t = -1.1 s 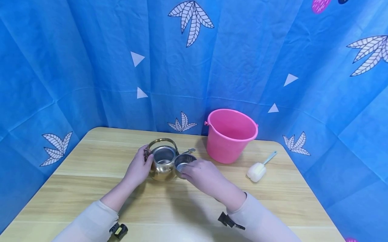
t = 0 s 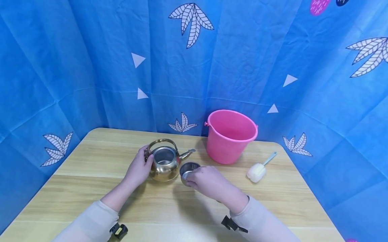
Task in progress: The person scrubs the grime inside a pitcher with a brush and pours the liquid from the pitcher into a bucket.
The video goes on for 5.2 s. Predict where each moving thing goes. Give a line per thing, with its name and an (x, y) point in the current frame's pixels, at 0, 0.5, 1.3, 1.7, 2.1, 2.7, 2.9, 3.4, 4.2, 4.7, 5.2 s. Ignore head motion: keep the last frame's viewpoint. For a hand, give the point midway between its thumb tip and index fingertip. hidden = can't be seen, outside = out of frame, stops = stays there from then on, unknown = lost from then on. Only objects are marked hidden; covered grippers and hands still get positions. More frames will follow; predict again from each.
metal tea strainer basket: (189, 172) (191, 176) (191, 182) (192, 183) (192, 185) (193, 187) (194, 187) (195, 189) stops
right hand: (186, 187) (187, 190) (190, 196) (192, 196) (193, 198) (195, 200) (195, 201) (196, 203) (197, 203) (198, 199) (199, 194)

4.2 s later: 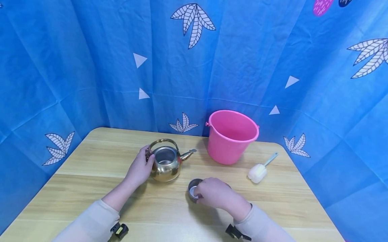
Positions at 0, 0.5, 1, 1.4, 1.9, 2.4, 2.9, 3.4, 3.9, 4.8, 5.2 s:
right hand: (198, 204) (199, 200) (200, 195) (202, 191) (207, 184) (212, 180) (218, 176) (228, 169) (240, 160) (255, 153) (260, 148)

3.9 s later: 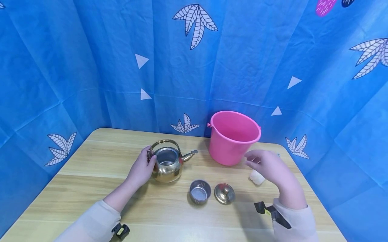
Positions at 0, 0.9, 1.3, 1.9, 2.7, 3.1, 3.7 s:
right hand: (243, 161) (257, 154) (263, 149) (271, 145) (276, 145) (278, 147) (278, 153)

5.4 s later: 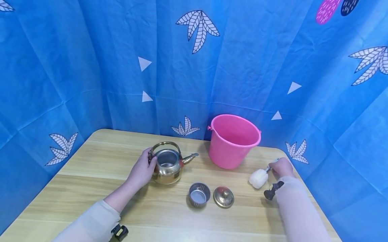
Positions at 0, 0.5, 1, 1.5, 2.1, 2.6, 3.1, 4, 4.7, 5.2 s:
white sponge brush with mint handle: hidden hidden (266, 171) (265, 169) (263, 169) (263, 167) (265, 162) (267, 153) (266, 151) (263, 151)

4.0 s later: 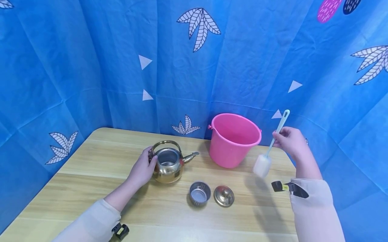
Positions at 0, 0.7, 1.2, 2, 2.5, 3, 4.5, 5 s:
white sponge brush with mint handle: (268, 152) (267, 151) (264, 150) (255, 150) (250, 149) (242, 150) (218, 146) (209, 145)
right hand: (271, 133) (269, 132) (267, 132) (258, 132) (252, 131) (246, 132) (223, 132) (214, 131)

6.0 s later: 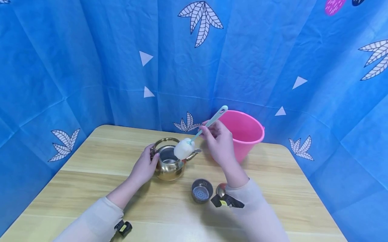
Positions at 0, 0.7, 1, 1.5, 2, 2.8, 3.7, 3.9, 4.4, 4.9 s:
white sponge brush with mint handle: (193, 140) (183, 141) (181, 144) (178, 146) (176, 148) (173, 148) (171, 147) (171, 148) (169, 149) (168, 150)
right hand: (199, 126) (187, 129) (183, 132) (178, 137) (174, 139) (170, 141) (167, 144) (166, 145) (164, 146) (161, 146)

